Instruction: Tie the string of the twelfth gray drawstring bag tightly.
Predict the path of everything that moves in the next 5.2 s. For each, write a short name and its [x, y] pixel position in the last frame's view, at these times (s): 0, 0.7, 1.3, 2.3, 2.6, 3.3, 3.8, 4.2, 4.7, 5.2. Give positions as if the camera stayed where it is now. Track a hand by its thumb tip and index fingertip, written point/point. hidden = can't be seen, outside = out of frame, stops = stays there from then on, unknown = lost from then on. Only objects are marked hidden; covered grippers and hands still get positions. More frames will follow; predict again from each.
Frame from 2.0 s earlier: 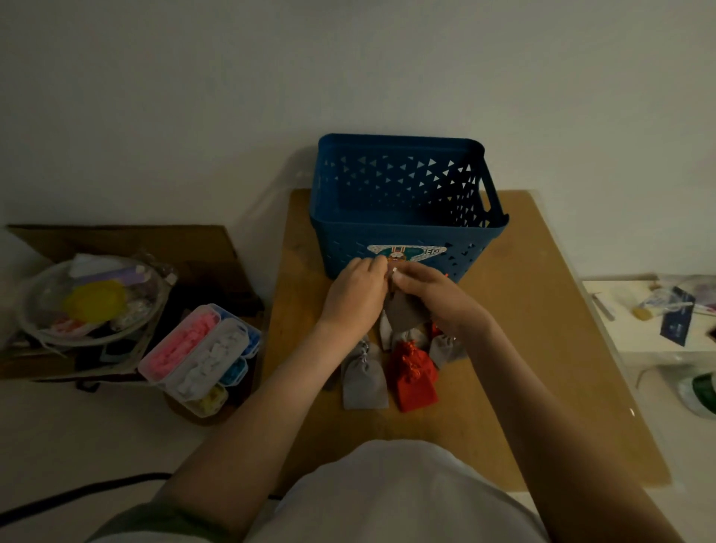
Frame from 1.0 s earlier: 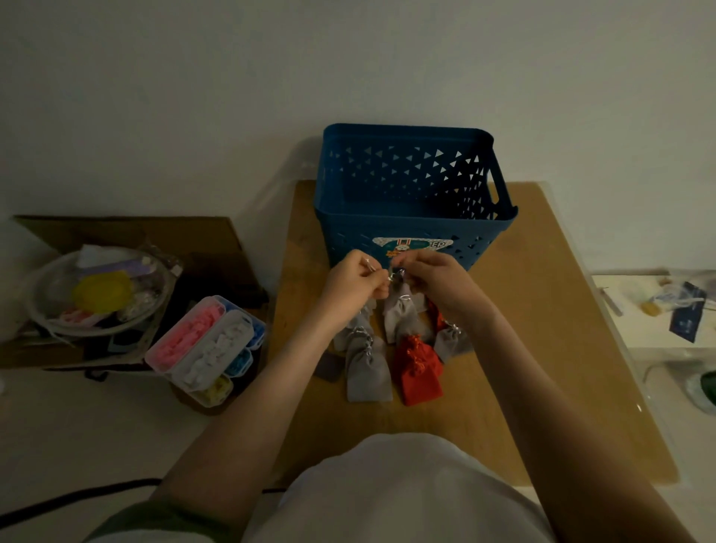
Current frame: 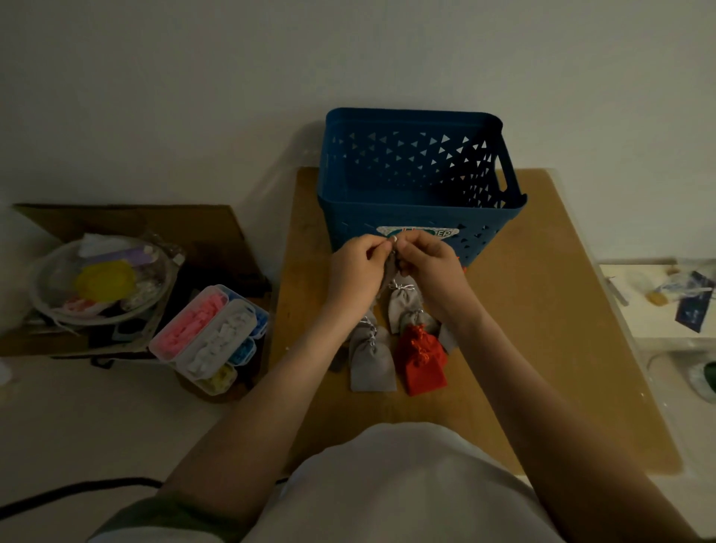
small dark gray drawstring bag: [388, 272] [382, 278] [388, 276] [389, 282] [386, 282] [386, 284] [400, 291] [390, 296] [400, 296] [419, 277]
left hand: [386, 240]/[388, 239] [385, 236]/[388, 239] [388, 232]/[397, 234] [385, 242]/[390, 238] [383, 238]/[384, 244] [381, 243]/[382, 244] [393, 250]/[403, 252] [391, 247]/[399, 252] [395, 248]/[406, 249] [390, 249]/[398, 243]
right hand: [398, 244]/[390, 247] [401, 262]/[390, 261] [413, 236]/[415, 254] [397, 252]/[401, 231] [391, 250]/[390, 243] [393, 245]/[390, 253] [402, 243]/[402, 249] [391, 259]/[389, 269] [402, 260]/[394, 271] [399, 258]/[388, 265]

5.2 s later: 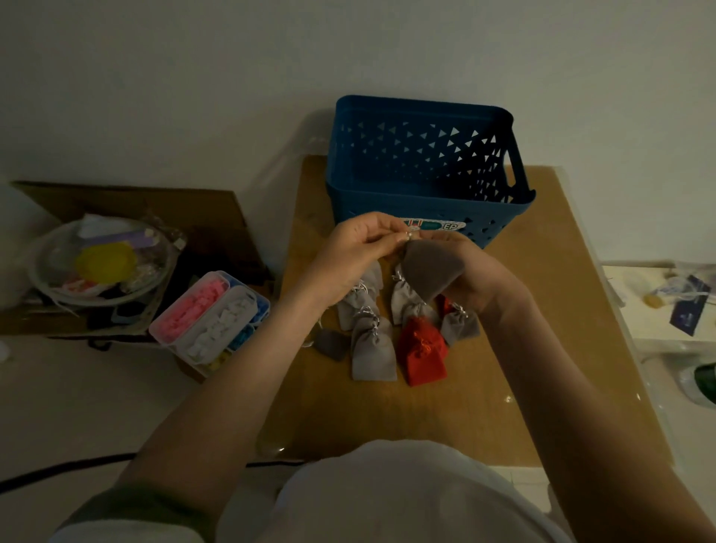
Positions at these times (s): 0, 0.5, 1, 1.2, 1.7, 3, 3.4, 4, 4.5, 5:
small dark gray drawstring bag: [428, 268] [417, 272] [426, 259] [416, 257] [394, 269] [401, 269] [392, 268] [392, 245] [400, 240] [400, 247]
left hand: [400, 238]/[408, 232] [395, 240]/[408, 235] [408, 227]/[404, 208] [404, 228]/[406, 222] [384, 231]/[382, 233] [384, 232]/[381, 240] [384, 236]/[387, 240] [384, 212]/[380, 215] [385, 206]/[381, 205] [388, 222]/[385, 228]
right hand: [409, 248]/[398, 254] [400, 241]/[386, 251] [405, 219]/[402, 233] [406, 220]/[403, 230] [392, 232]/[396, 237] [395, 235]/[390, 234] [395, 241]/[394, 245] [398, 216]/[391, 224] [397, 211]/[385, 219] [399, 223]/[397, 230]

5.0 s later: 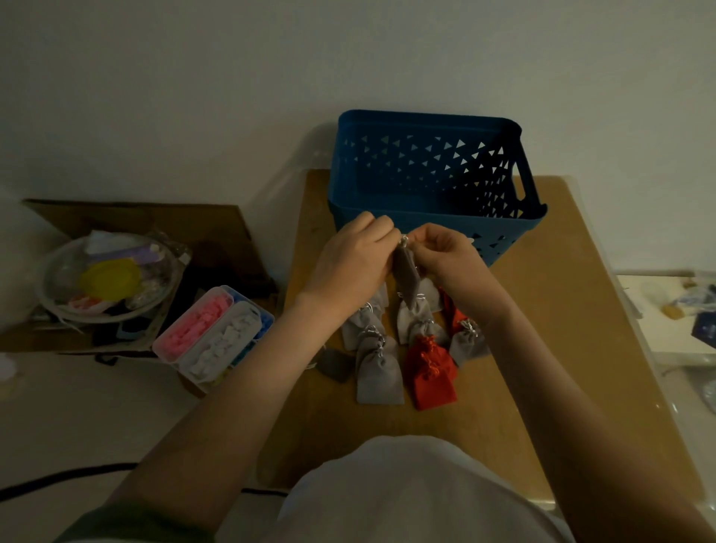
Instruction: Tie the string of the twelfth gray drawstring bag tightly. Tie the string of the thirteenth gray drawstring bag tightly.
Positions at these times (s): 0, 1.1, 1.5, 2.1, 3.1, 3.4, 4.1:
small dark gray drawstring bag: [405, 270] [471, 368] [464, 366] [481, 370] [481, 380] stops
small dark gray drawstring bag: [335, 364] [335, 364] [335, 364] [335, 364] [372, 323] [407, 303] [413, 285]
left hand: [392, 243]/[388, 250] [381, 332]/[384, 333] [385, 348]/[386, 346] [382, 328]/[382, 323] [374, 304]/[379, 287] [405, 279]/[380, 285] [376, 240]/[381, 266]
right hand: [403, 244]/[402, 251] [466, 363]/[469, 361] [448, 364]/[460, 356] [477, 361]/[494, 339] [373, 292]/[358, 312] [404, 284]/[389, 276] [443, 253]/[437, 265]

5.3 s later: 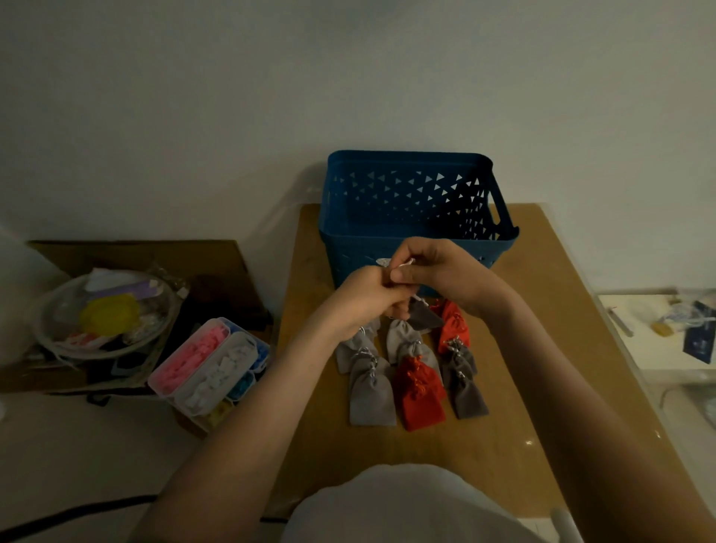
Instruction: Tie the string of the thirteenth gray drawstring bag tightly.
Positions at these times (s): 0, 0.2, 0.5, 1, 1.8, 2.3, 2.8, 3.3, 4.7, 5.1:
small dark gray drawstring bag: [422, 313] [409, 309] [401, 306] [407, 315] [397, 309] [405, 320] [397, 306] [376, 302] [397, 300] [397, 304]
left hand: [414, 289]/[416, 291] [394, 277]/[399, 285] [381, 267]/[390, 282] [382, 264]/[395, 274] [379, 263]/[382, 258] [388, 281]/[396, 283] [368, 272]/[373, 287] [389, 246]/[389, 251] [380, 257]/[390, 269] [389, 265]/[392, 283]
right hand: [389, 273]/[390, 274] [391, 282]/[394, 279] [386, 278]/[388, 276] [396, 291]/[393, 279] [397, 268]/[383, 266] [399, 283]/[394, 287] [422, 283]/[421, 288] [391, 281]/[389, 289] [388, 266]/[393, 271] [390, 269]/[389, 265]

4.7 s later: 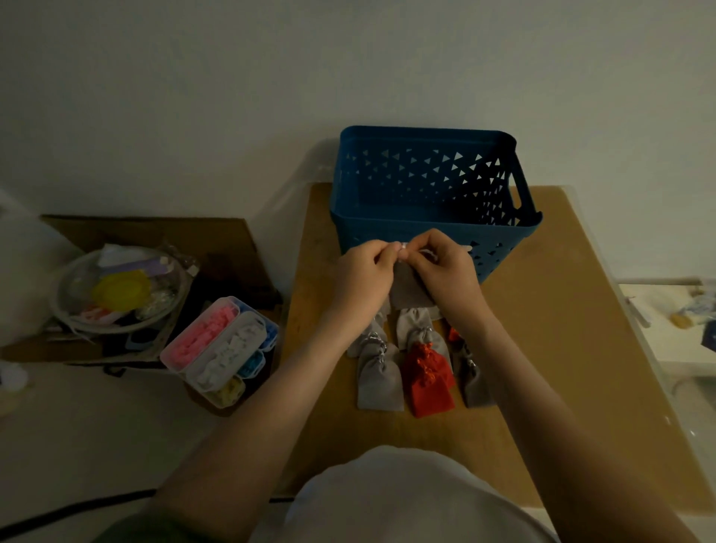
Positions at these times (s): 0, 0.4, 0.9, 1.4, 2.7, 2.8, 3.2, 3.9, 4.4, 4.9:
small dark gray drawstring bag: [409, 287] [410, 291] [410, 294] [404, 285] [396, 282] [394, 287] [386, 288] [392, 274] [403, 289] [405, 290]
left hand: [393, 240]/[403, 253] [403, 250]/[405, 268] [409, 261]/[410, 263] [393, 242]/[409, 242] [393, 236]/[397, 249] [393, 242]/[399, 253] [389, 246]/[398, 253] [387, 229]/[396, 231] [389, 250]/[400, 249] [396, 261]/[396, 256]
right hand: [401, 250]/[407, 255] [404, 253]/[403, 249] [409, 252]/[407, 253] [425, 246]/[425, 269] [399, 245]/[401, 247] [402, 254]/[402, 253] [395, 247]/[391, 233] [395, 244]/[388, 255] [391, 257]/[387, 267] [399, 261]/[395, 269]

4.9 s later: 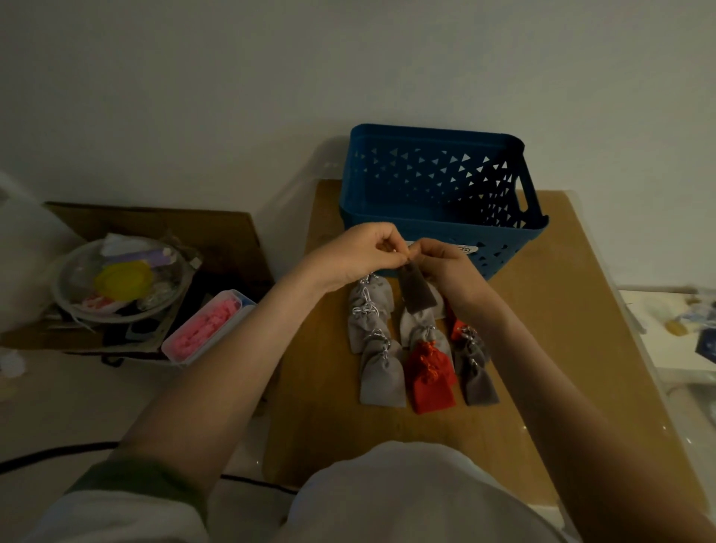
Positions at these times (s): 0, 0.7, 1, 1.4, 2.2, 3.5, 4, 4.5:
small dark gray drawstring bag: [415, 288] [409, 280] [410, 281] [406, 285] [420, 278] [416, 340] [492, 397] [488, 395]
left hand: [408, 260]/[408, 255] [405, 248]/[405, 237] [405, 244]/[407, 227] [408, 247]/[400, 246] [418, 246]/[412, 241] [413, 315]/[418, 324] [410, 316]/[409, 308] [392, 336]/[401, 330]
right hand: [409, 259]/[406, 267] [409, 253]/[402, 260] [414, 248]/[412, 252] [416, 255]/[408, 260] [421, 252]/[411, 250] [406, 336]/[400, 324] [493, 400]/[489, 379] [472, 389]/[489, 356]

